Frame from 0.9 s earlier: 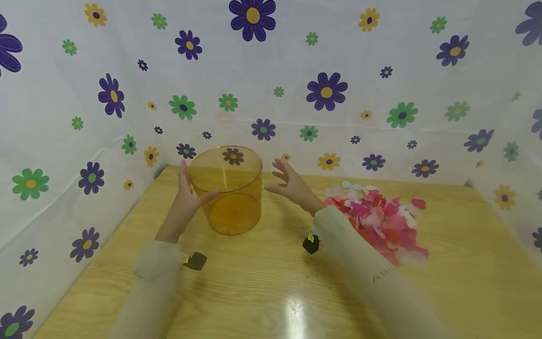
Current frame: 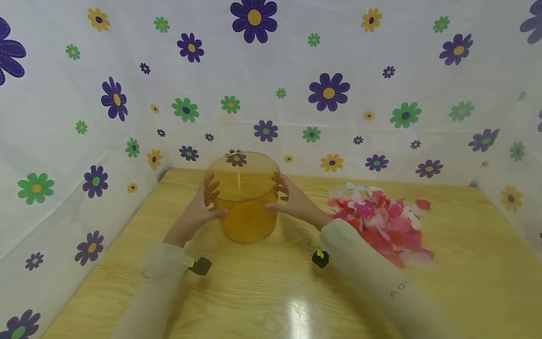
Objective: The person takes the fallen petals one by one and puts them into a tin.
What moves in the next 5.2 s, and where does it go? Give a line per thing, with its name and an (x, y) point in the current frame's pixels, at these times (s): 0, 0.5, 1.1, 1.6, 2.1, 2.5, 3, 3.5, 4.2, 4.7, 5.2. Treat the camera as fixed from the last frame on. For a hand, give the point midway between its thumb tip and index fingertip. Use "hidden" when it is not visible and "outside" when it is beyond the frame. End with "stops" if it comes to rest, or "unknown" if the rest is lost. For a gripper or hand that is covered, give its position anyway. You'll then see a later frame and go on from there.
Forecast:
translucent amber plastic tub: (244, 195) (274, 208) (294, 220) stops
left hand: (217, 189) (245, 200) (263, 210) (254, 180) (264, 180) (255, 187) (251, 197) (252, 193) (258, 190) stops
right hand: (262, 186) (291, 200) (313, 212) (325, 207) (321, 208) (321, 209) (328, 213) (334, 207) (346, 204) (353, 207) (342, 219)

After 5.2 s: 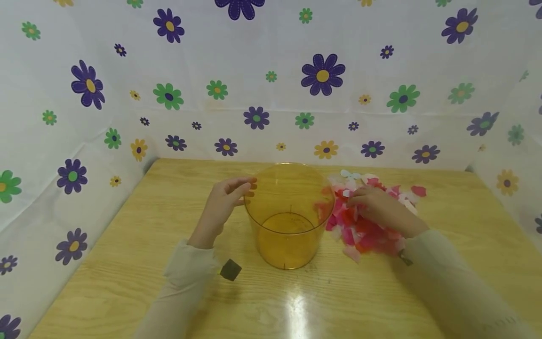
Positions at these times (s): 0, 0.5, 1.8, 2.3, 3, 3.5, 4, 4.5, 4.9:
right hand: (337, 211) (336, 213) (289, 195) (306, 203) (309, 207) (333, 198) (350, 197) stops

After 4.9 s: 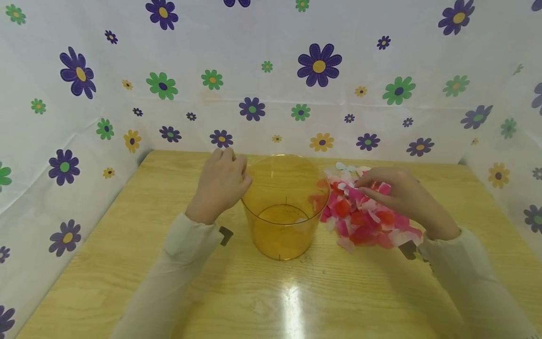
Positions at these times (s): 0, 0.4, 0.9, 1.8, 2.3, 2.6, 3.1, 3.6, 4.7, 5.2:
red petal: hidden hidden hidden hidden hidden hidden (330, 158) (295, 191) (267, 245) (267, 245)
right hand: (345, 191) (344, 190) (335, 200) (327, 207) (329, 202) (334, 190) (323, 160) (285, 182) (322, 194) (318, 202)

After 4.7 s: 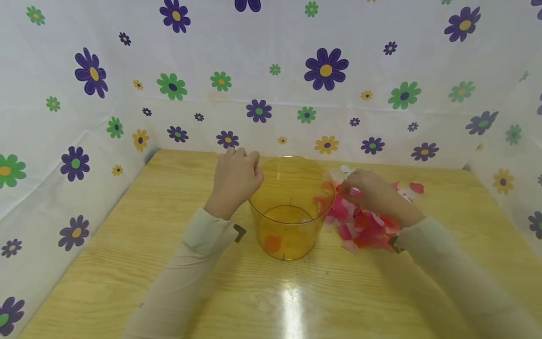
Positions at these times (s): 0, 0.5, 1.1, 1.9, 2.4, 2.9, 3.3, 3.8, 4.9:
magenta petal: hidden hidden hidden (346, 187) (337, 170) (305, 199) (270, 218) stops
right hand: (328, 195) (323, 204) (323, 211) (336, 190) (327, 174) (297, 192) (311, 183) (349, 194) (353, 207)

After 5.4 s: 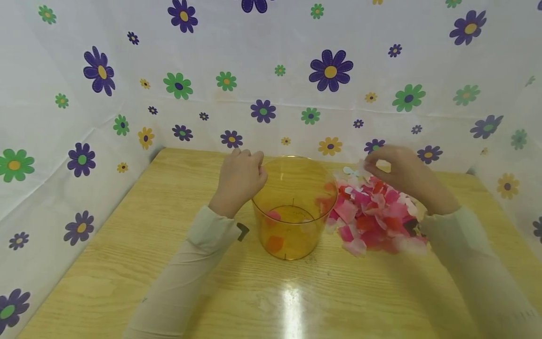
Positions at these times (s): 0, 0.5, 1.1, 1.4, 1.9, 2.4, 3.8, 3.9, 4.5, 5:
pale pink petal: (362, 169) (302, 196) (294, 214) stops
rose pink petal: hidden hidden hidden hidden hidden (363, 188) (294, 232) stops
right hand: (348, 172) (300, 188) (338, 176) (348, 193) (344, 201) (349, 190) (335, 183) (341, 187) (345, 219) (349, 218)

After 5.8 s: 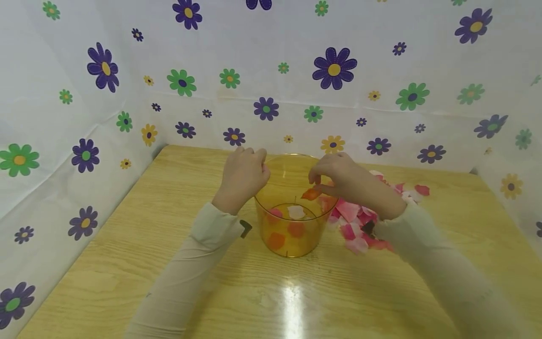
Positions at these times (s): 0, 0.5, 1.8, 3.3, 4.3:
orange-red petal: (311, 194) (302, 230) stops
coral pink petal: hidden hidden (402, 198) (298, 246) (298, 246)
right hand: (304, 188) (335, 183) (382, 204) (321, 185) (374, 192)

